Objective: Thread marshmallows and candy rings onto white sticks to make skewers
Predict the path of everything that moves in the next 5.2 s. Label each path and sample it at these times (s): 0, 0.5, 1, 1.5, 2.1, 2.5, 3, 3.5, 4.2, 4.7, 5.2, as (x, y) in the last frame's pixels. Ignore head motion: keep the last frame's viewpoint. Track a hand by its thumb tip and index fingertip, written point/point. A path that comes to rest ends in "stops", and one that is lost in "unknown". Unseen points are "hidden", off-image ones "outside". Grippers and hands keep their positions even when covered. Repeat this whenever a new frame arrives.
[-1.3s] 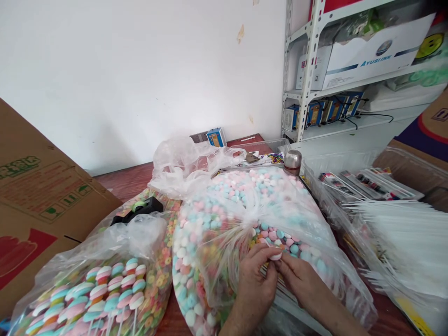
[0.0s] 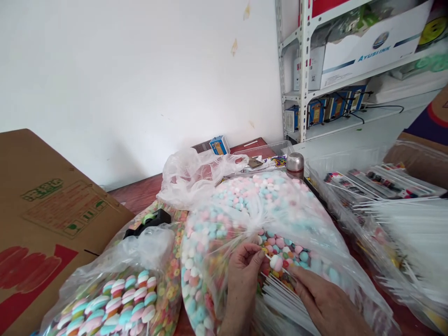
white stick for candy skewer: (285, 270) (290, 266) (295, 263) (291, 265) (284, 269) (290, 243) (293, 239) (294, 250) (298, 254) (292, 266) (292, 270)
pink and white marshmallow: (277, 263) (280, 256) (286, 254) (283, 257) (275, 260) (286, 238) (287, 233) (288, 244) (293, 246) (301, 273) (300, 276)
yellow candy ring: (263, 252) (273, 250) (279, 250) (277, 251) (279, 241) (281, 235) (282, 229) (282, 238) (288, 239) (292, 266) (290, 270)
pink and blue marshmallow: hidden hidden hidden hidden hidden hidden hidden (288, 264) (287, 260) (267, 250) (267, 250)
left hand: (263, 250)/(262, 253) (264, 249)/(268, 248) (274, 254)/(278, 253) (274, 246)/(277, 250) (271, 244)/(279, 247) (275, 244)/(284, 241) (279, 246)/(286, 246) (291, 264)/(289, 267) (296, 270)/(291, 253) (275, 254)/(270, 247) (272, 254)/(268, 245)
right hand: (297, 283)/(282, 276) (295, 273)/(288, 280) (303, 272)/(300, 281) (302, 274)/(295, 282) (297, 286)/(281, 271) (290, 251)/(287, 257) (294, 246)/(287, 241) (292, 255)/(288, 248) (291, 258)/(288, 255) (313, 294)/(300, 278) (314, 294)/(302, 280)

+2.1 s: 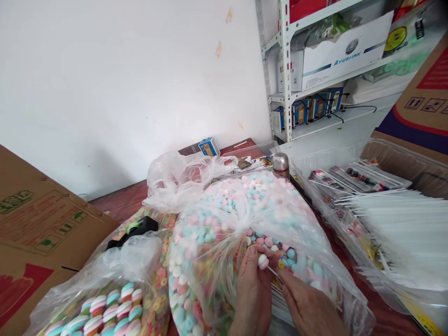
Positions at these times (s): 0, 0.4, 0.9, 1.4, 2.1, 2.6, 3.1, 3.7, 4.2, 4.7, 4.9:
white stick for candy skewer: (272, 270) (277, 243) (280, 238) (280, 249) (282, 254) (279, 266) (278, 269) (280, 273) (276, 272) (272, 254) (287, 249)
pink and white marshmallow: (263, 261) (273, 239) (275, 232) (275, 244) (277, 246) (287, 272) (286, 276) (282, 277) (276, 273) (273, 256) (290, 251)
yellow candy ring: (266, 241) (268, 235) (270, 229) (269, 238) (273, 239) (278, 266) (277, 270) (276, 270) (270, 266) (268, 251) (284, 247)
pink and blue marshmallow: hidden hidden hidden (273, 264) (272, 261) (254, 252) (254, 252) (259, 253) (260, 253) (264, 245) (278, 242)
left hand: (256, 247)/(264, 249) (262, 245)/(271, 241) (267, 246)/(274, 245) (275, 265)/(274, 267) (280, 271)/(276, 253) (261, 255)/(257, 249) (258, 255)/(255, 247) (262, 259)/(261, 248) (261, 260)/(262, 248) (257, 264)/(253, 241) (254, 257)/(261, 245)
right hand: (284, 285)/(269, 271) (277, 251)/(274, 257) (281, 245)/(274, 241) (278, 255)/(275, 248) (276, 259)/(274, 256) (298, 292)/(286, 277) (299, 292)/(288, 279) (296, 296)/(289, 290) (287, 292)/(282, 285) (283, 267)/(278, 271) (294, 257)/(286, 257)

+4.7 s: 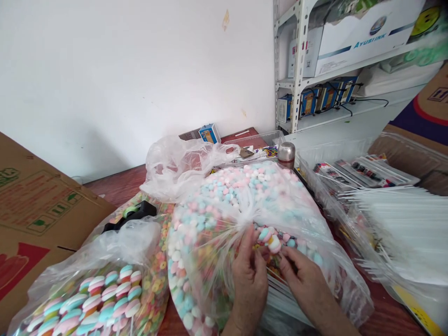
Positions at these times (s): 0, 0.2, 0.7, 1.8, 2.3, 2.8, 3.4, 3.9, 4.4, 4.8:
white stick for candy skewer: (273, 243) (288, 239) (284, 237) (298, 260) (298, 263) (290, 255) (286, 255) (269, 259) (269, 262) (284, 223)
pink and white marshmallow: (274, 245) (291, 240) (286, 238) (303, 263) (303, 266) (295, 258) (291, 259) (272, 262) (271, 266) (289, 225)
yellow candy ring: (270, 240) (285, 237) (280, 234) hidden hidden hidden hidden hidden hidden hidden
pink and blue marshmallow: (265, 234) (279, 232) (274, 230) (288, 253) (291, 258) (281, 250) (277, 248) (260, 249) (264, 254) (280, 220)
left hand: (258, 252)/(255, 229) (255, 245)/(263, 234) (277, 244)/(277, 241) (271, 247)/(277, 253) (268, 245)/(274, 245) (263, 241)/(268, 237) (267, 240)/(268, 241) (253, 232)/(263, 236) unknown
right hand: (284, 256)/(278, 260) (295, 247)/(287, 246) (294, 241)/(286, 240) (320, 277)/(310, 271) (331, 283)/(317, 284) (309, 270)/(308, 279) (305, 271)/(299, 276) (288, 283)/(276, 278) (276, 277)/(263, 266) (296, 233)/(290, 239)

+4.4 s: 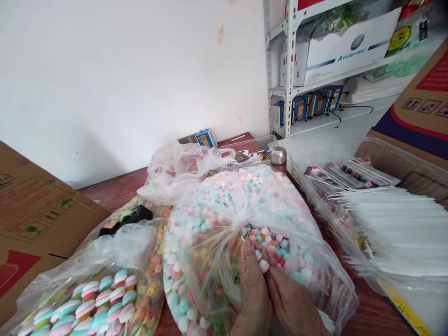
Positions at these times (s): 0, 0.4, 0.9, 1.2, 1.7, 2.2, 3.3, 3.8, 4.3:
white stick for candy skewer: (262, 262) (277, 225) (276, 229) (286, 224) (288, 222) (288, 244) (280, 245) (277, 258) (273, 271)
pink and white marshmallow: (264, 266) (281, 226) (281, 233) (291, 229) (292, 227) (293, 251) (286, 253) (285, 267) (283, 282)
pink and blue marshmallow: (258, 255) (272, 222) (271, 226) (282, 218) (283, 216) (284, 237) (275, 238) (272, 252) (269, 267)
pale pink marshmallow: hidden hidden hidden hidden hidden (276, 251) (260, 255) (246, 247) (252, 249)
right hand: (268, 276)/(257, 267) (288, 233)/(283, 239) (281, 240)/(276, 242) (288, 236)/(284, 228) (292, 232)/(286, 224) (287, 263)/(274, 252) (283, 268)/(276, 256) unknown

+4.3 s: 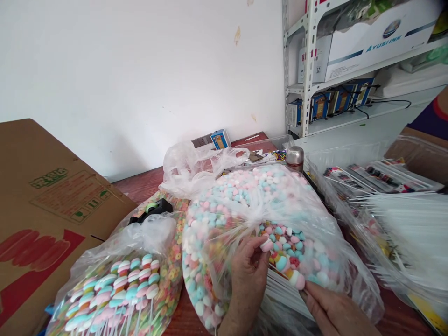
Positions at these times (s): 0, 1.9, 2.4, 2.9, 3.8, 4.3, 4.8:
white stick: hidden hidden hidden (272, 271) (254, 271) (263, 271) (283, 279)

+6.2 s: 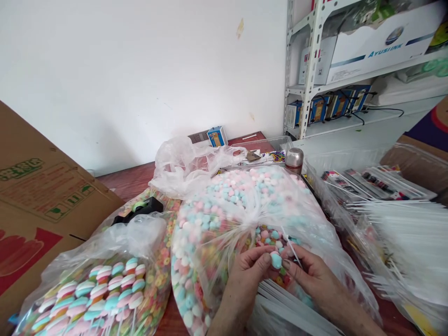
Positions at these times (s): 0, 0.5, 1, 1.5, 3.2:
white stick: (293, 251) (281, 265) (281, 269) (280, 271) hidden
light blue marshmallow: (276, 259) (261, 246) (265, 248) (270, 253) hidden
left hand: (274, 257)/(277, 250) (266, 250)/(261, 241) (273, 255)/(267, 243) (276, 259)/(274, 252) (257, 255)/(261, 248)
right hand: (281, 258)/(280, 266) (299, 294)/(284, 276) (297, 293)/(283, 291) (290, 289)/(279, 297) unknown

